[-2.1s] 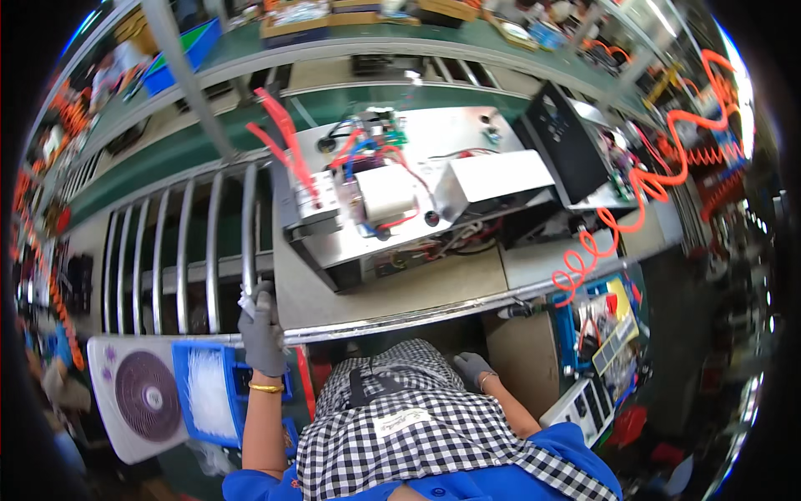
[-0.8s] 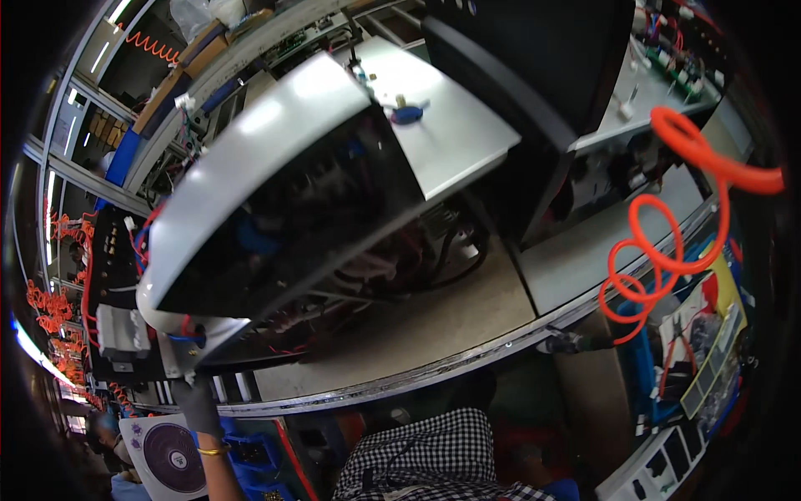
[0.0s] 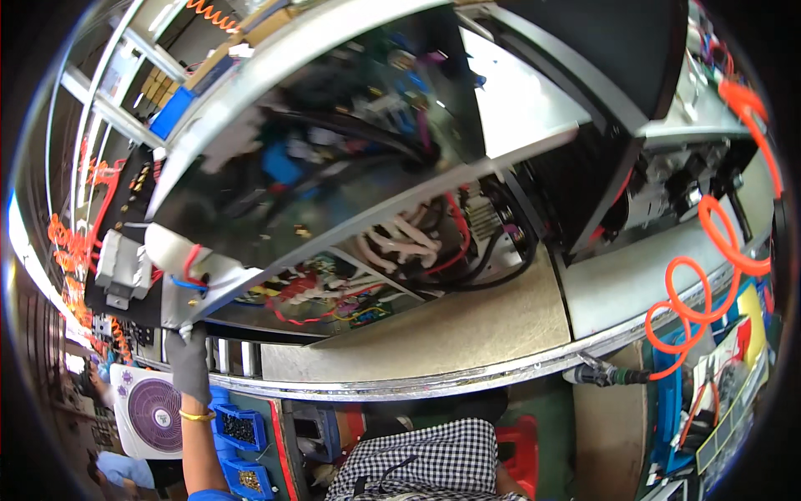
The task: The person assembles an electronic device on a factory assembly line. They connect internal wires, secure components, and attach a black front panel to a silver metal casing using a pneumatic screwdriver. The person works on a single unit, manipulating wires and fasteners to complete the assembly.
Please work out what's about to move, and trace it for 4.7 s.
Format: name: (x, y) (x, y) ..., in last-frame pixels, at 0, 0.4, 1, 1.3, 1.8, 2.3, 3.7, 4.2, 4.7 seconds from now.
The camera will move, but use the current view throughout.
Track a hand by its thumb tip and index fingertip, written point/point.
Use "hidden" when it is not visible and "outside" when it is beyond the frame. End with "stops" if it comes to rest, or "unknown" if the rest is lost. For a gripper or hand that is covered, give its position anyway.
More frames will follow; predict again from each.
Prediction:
bunch of white zip ties: (185, 332) (208, 312) (353, 308) (377, 280) (373, 282) hidden (372, 250) (373, 244) (369, 253)
thin wire with white connector: (254, 83) (254, 83) (254, 83) (254, 83) (254, 83) (254, 83) (274, 113) (263, 167) (252, 160)
left hand: (196, 327)/(190, 320) (211, 320)/(200, 299) (354, 308)/(332, 274) (383, 286)/(358, 252) (379, 283)/(362, 258) (400, 243)/(387, 236) (380, 243)/(403, 254) (382, 239)/(401, 246) (379, 247)/(400, 258)
right hand: (502, 468)/(507, 466) (525, 390)/(530, 387) (468, 394)/(476, 380) (389, 304)/(378, 273) (393, 283)/(380, 257) (330, 276)/(357, 266) (218, 80)/(233, 63) (210, 154)/(227, 122) (192, 127)/(212, 99)

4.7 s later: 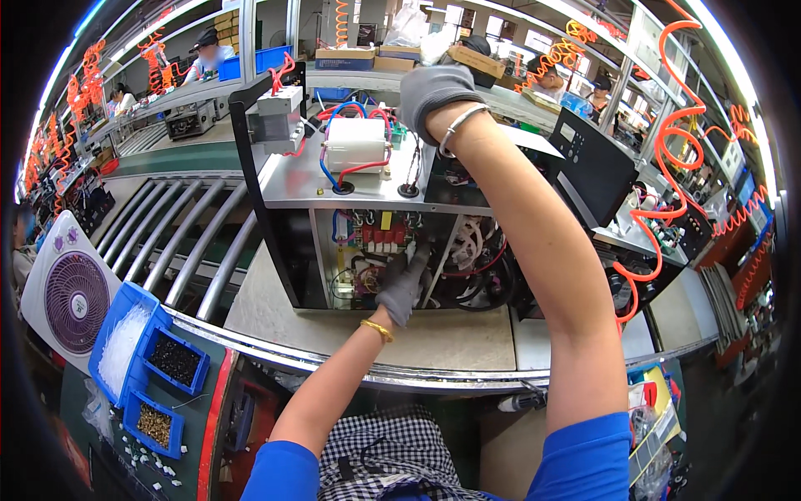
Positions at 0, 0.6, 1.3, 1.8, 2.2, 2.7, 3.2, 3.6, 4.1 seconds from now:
bunch of white zip ties: (411, 252) (417, 282) (398, 263) (396, 252) (397, 248) (391, 252) (404, 295) (413, 302) (406, 302)
thin wire with white connector: (414, 148) (413, 132) stops
white zip tie: hidden hidden (441, 261) (458, 246) (433, 240) (423, 237) (432, 260) stops
left hand: (426, 249)/(426, 266) (428, 278)/(416, 249) (415, 262)/(414, 261) (417, 240)/(411, 265) (419, 255)/(405, 265) (407, 260)/(408, 266) (417, 260)/(420, 267) (418, 257)/(421, 260) (419, 263)/(421, 271)
right hand: (405, 102)/(419, 99) (426, 275)/(430, 269) (465, 260)/(466, 258) (483, 254)/(488, 244) (448, 247)/(451, 236) (442, 246)/(441, 236) (441, 269)/(444, 262) stops

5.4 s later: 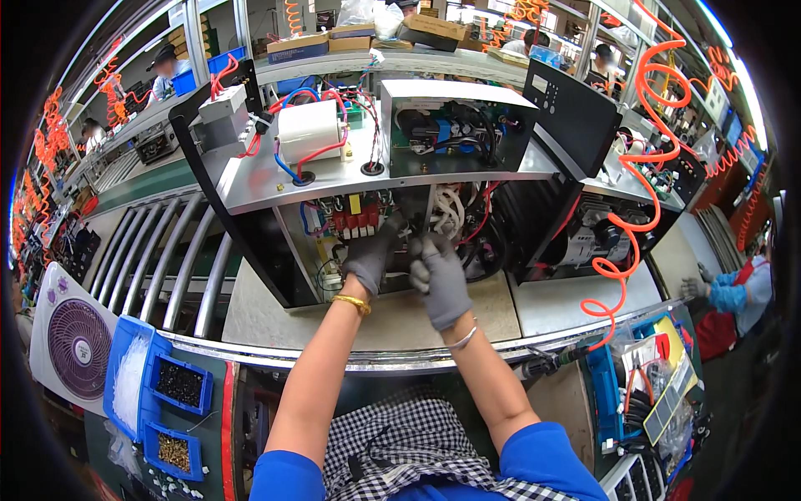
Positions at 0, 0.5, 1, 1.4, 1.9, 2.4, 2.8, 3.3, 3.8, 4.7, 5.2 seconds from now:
silver metal device chassis: (369, 188) (369, 188) (369, 188) (369, 185) (372, 188) (322, 204) (298, 205) stops
bunch of white zip ties: hidden hidden (254, 258) (220, 224) (235, 209) (180, 205) (353, 239) (344, 236) (357, 254) (331, 249) (328, 245)
white zip tie: hidden hidden hidden hidden hidden hidden hidden hidden hidden (428, 234) (382, 240)
left hand: (397, 234)/(391, 242) (398, 220)/(394, 242) (273, 239)/(257, 220) (238, 212)/(210, 190) (249, 206)/(221, 174) (194, 197)/(184, 188) (363, 246)/(347, 219) (364, 241)/(367, 230) (365, 257)/(353, 239) (351, 255)/(357, 258) (353, 246)/(355, 251)
right hand: (427, 237)/(422, 238) (407, 245)/(397, 246) (496, 259)/(511, 246) (489, 255)/(508, 238) (494, 260)/(516, 246) (438, 303)/(458, 281) (374, 258)/(377, 224) (374, 277)/(371, 252) (356, 263)/(363, 244) (452, 239)/(456, 224) (403, 242)/(404, 232)

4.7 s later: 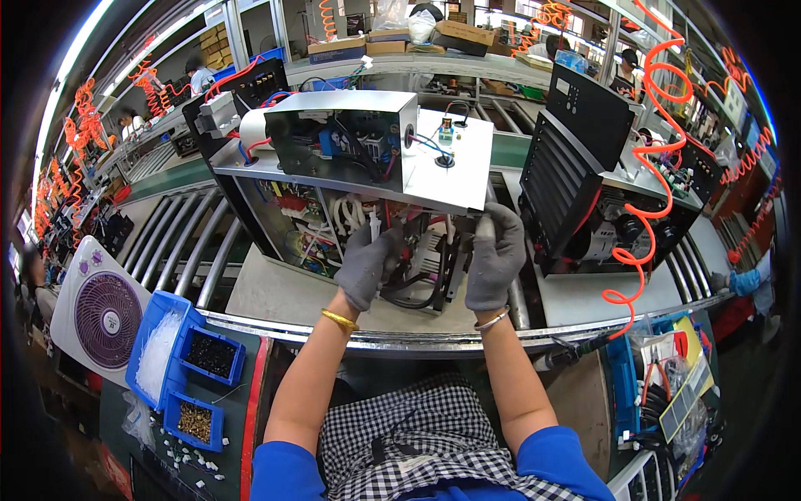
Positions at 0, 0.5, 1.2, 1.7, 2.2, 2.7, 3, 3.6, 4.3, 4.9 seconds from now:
silver metal device chassis: (348, 185) (348, 185) (348, 185) (348, 185) (348, 185) (348, 185) (348, 185) (357, 192) (365, 188) (357, 193)
bunch of white zip ties: (374, 228) (372, 224) (348, 259) (360, 244) (365, 251) (393, 279) (411, 297) (440, 325) (442, 316) (376, 347)
white zip tie: (463, 215) (421, 221) (403, 242) (402, 242) (400, 246) (390, 258) (390, 249) hidden hidden hidden
left hand: (393, 234)/(398, 237) (395, 225)/(396, 231) (371, 239)/(377, 245) (385, 240)/(389, 241) (390, 247)/(395, 252) (381, 240)/(395, 240) (378, 232)/(392, 229) (441, 323)/(441, 304) (436, 324)/(432, 305) (381, 351)/(379, 335)
right hand: (484, 220)/(488, 207) (440, 222)/(441, 215) (414, 257)/(416, 246) (411, 262)/(415, 252) (403, 260)/(409, 252) (399, 272)/(401, 261) (405, 248)/(399, 249) (488, 211)/(487, 211) (473, 213)/(465, 211) (470, 235)/(470, 229)

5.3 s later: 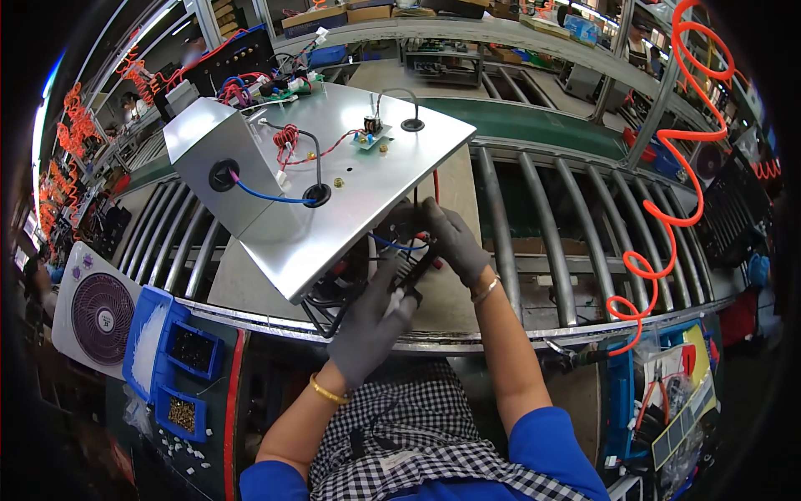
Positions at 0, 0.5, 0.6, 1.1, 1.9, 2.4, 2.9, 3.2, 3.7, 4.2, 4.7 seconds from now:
bunch of white zip ties: (396, 301) (416, 241) (414, 243) (406, 243) (406, 222) (391, 233) (375, 245) (377, 249) (373, 248) (378, 255) (428, 315)
white zip tie: hidden hidden hidden hidden (455, 215) (434, 245) (430, 251) (427, 253) (418, 260) (417, 246) (422, 243)
left hand: (406, 305)/(395, 264) (435, 256)/(442, 255) (435, 257)/(440, 258) (428, 269)/(436, 270) (425, 234)/(431, 227) (394, 253)/(394, 250) (410, 244)/(421, 250) (409, 236)/(419, 255) (405, 236)/(416, 250) (416, 244)/(421, 259) (412, 227)/(428, 235)
right hand: (428, 206)/(407, 216) (439, 250)/(442, 226) (430, 250)/(433, 229) (422, 249)/(422, 234) (474, 192)/(469, 188) (445, 234)/(451, 228) (444, 259)/(440, 250) (434, 261)/(434, 254) (427, 255)/(428, 247) (428, 255)/(430, 243) (432, 253)/(434, 239)

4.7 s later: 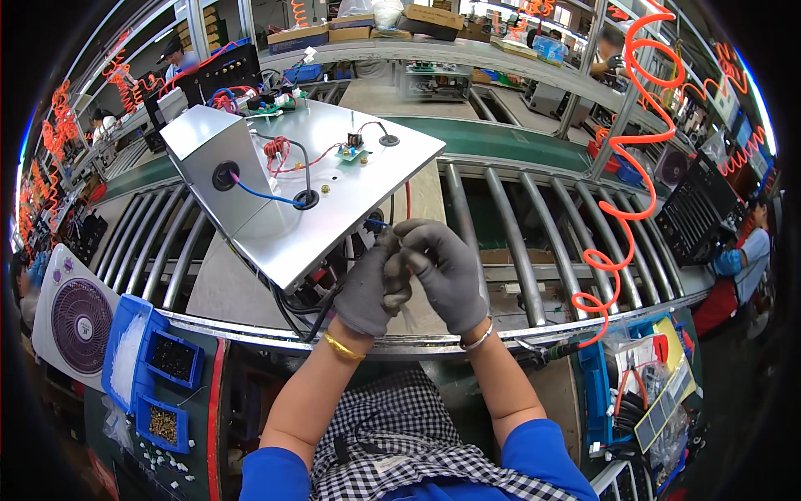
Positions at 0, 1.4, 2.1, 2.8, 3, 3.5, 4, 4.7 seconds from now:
bunch of white zip ties: (403, 313) (342, 323) (353, 273) (351, 268) stops
white zip tie: hidden (372, 313) (403, 281) (388, 266) (378, 263) hidden hidden hidden
left hand: (386, 233)/(401, 240) (353, 328)/(358, 320) (374, 290)/(364, 287) (367, 277)/(359, 273) (368, 278)/(358, 269) (369, 282)/(361, 272) (366, 281)/(355, 276) (365, 283)/(362, 284)
right hand: (405, 255)/(407, 242) (395, 312)/(388, 302) (449, 287)/(443, 275) (418, 281)/(407, 263) (404, 278)/(391, 261) (375, 270)/(367, 258) (371, 263)/(365, 257) (367, 294)/(375, 280)

